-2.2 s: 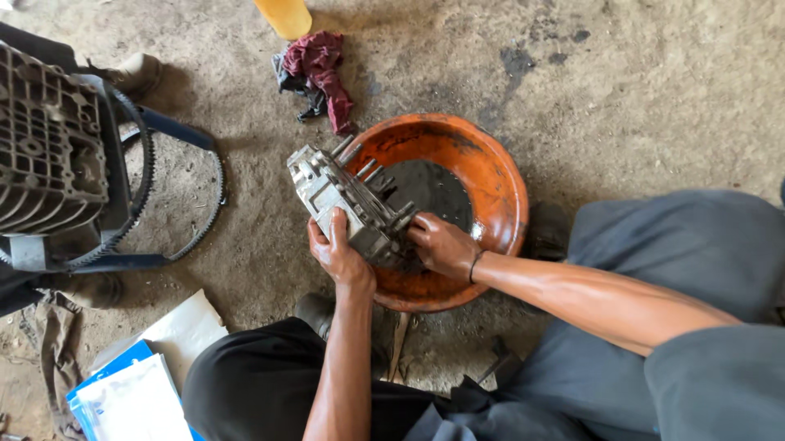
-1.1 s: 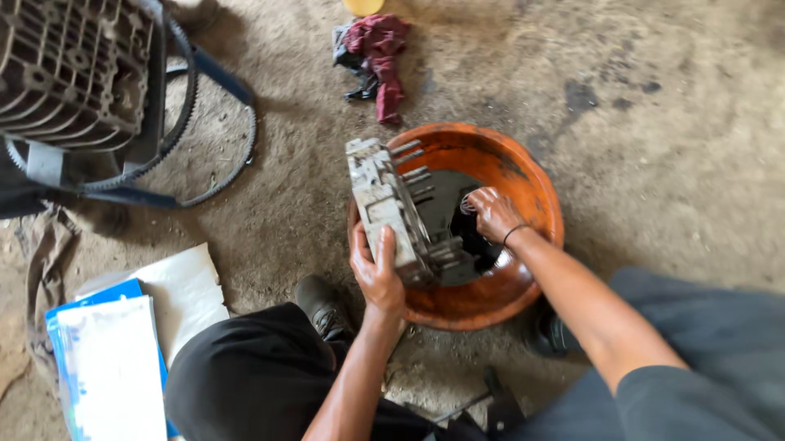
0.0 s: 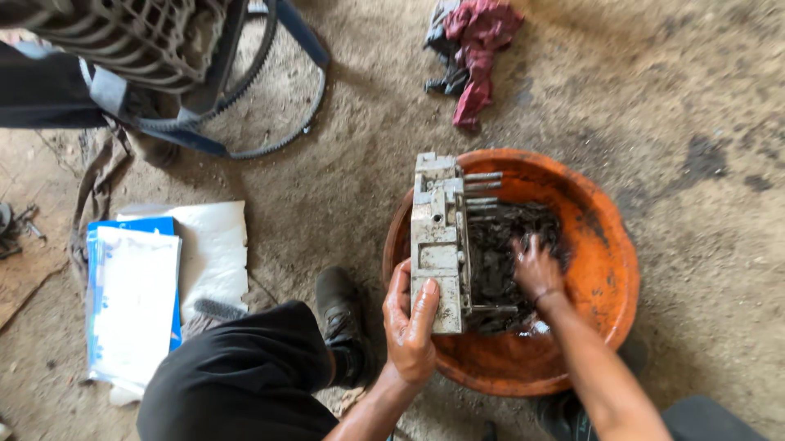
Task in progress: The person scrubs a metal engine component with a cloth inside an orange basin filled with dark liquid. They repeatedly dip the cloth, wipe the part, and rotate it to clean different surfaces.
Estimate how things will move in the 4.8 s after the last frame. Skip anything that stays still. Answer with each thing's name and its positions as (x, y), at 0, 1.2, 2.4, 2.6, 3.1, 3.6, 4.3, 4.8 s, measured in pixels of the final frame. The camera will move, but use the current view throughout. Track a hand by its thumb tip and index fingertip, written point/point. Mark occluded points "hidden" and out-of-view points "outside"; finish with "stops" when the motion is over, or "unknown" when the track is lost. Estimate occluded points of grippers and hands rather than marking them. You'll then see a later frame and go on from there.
grey metal engine casing with studs: (446, 245) (457, 275) (437, 289) (433, 293) (426, 290) (431, 281) (449, 270) (463, 276)
dark wet cleaning cloth: (530, 235) (491, 305) (452, 309) (440, 334) (443, 260) (436, 346) (491, 259) (482, 276)
left hand: (432, 285)/(434, 261) (498, 293)/(501, 270) (460, 292)/(503, 280) (441, 293)/(501, 294) (440, 305)/(481, 303) (402, 284)/(462, 283) (439, 289)/(451, 274) (486, 314)/(459, 286)
right hand: (523, 259)/(521, 236) (465, 307)/(465, 294) (461, 302)/(440, 268) (455, 355)/(429, 310) (453, 266)/(438, 244) (457, 376)/(436, 352) (490, 262)/(499, 251) (485, 286)/(494, 283)

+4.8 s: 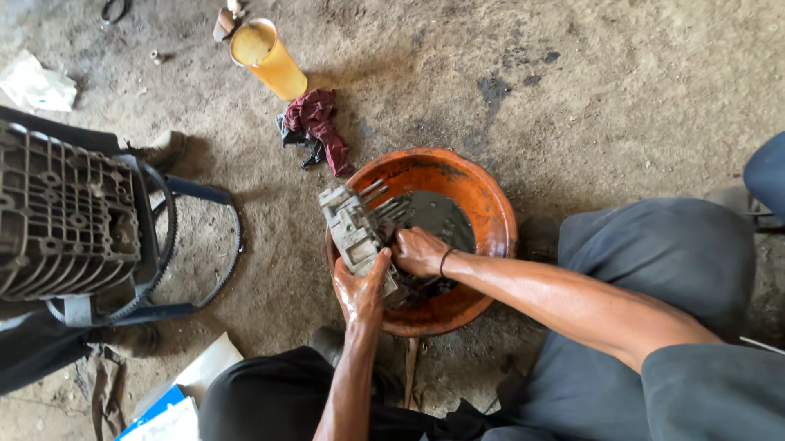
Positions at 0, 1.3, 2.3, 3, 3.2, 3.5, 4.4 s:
grey metal engine casing with studs: (362, 236) (368, 219) (375, 215) (358, 211) stops
dark wet cleaning cloth: (392, 243) (443, 242) (443, 240) (387, 189) (401, 205) (402, 208) (432, 223)
left hand: (385, 246)/(368, 247) (354, 247)/(317, 202) (361, 249)/(330, 203) (356, 243)/(320, 199) (355, 244)/(322, 202) (353, 242)/(319, 199) (351, 241)/(317, 199)
right hand: (396, 246)/(404, 243) (445, 248)/(442, 236) (445, 251)/(440, 231) (386, 205)/(389, 186) (405, 217)/(403, 199) (404, 224)/(404, 203) (437, 239)/(436, 218)

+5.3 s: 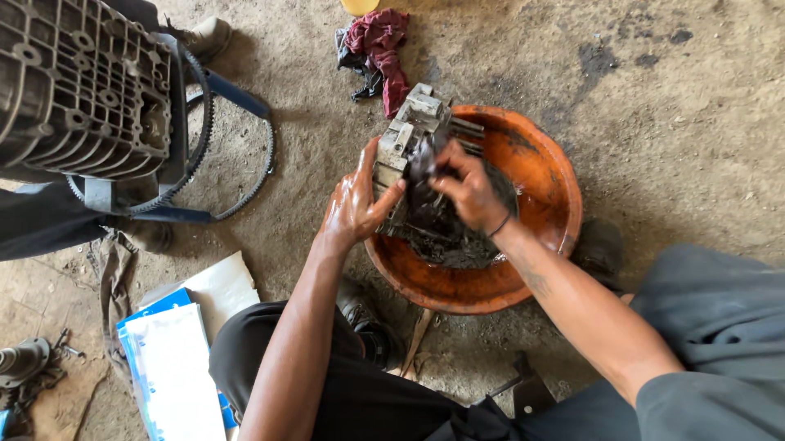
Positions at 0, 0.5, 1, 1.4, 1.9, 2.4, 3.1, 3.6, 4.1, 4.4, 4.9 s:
grey metal engine casing with studs: (412, 159) (413, 159) (404, 162) (394, 189) (393, 178) (392, 178) (380, 165) (378, 163) stops
dark wet cleaning cloth: (424, 165) (426, 212) (464, 226) (473, 260) (409, 243) (425, 262) (401, 245) (419, 241) (407, 245) (410, 243) (414, 241)
left hand: (400, 186)/(373, 135) (398, 178)/(372, 135) (403, 188)/(365, 137) (403, 196)/(368, 139) (407, 163)/(357, 129) (405, 159)/(350, 134) (392, 151)/(348, 132) (388, 156)/(352, 144) (392, 155)/(356, 141) (393, 155)/(357, 142) (391, 158)/(352, 136)
right hand: (431, 186)/(426, 177) (420, 222)/(428, 212) (464, 226)/(465, 215) (476, 275)/(469, 261) (410, 256)/(417, 239) (422, 254)/(426, 245) (415, 237)/(416, 225) (419, 234)/(431, 229) (409, 243)/(410, 219) (418, 234)/(419, 215) (425, 242)/(424, 225)

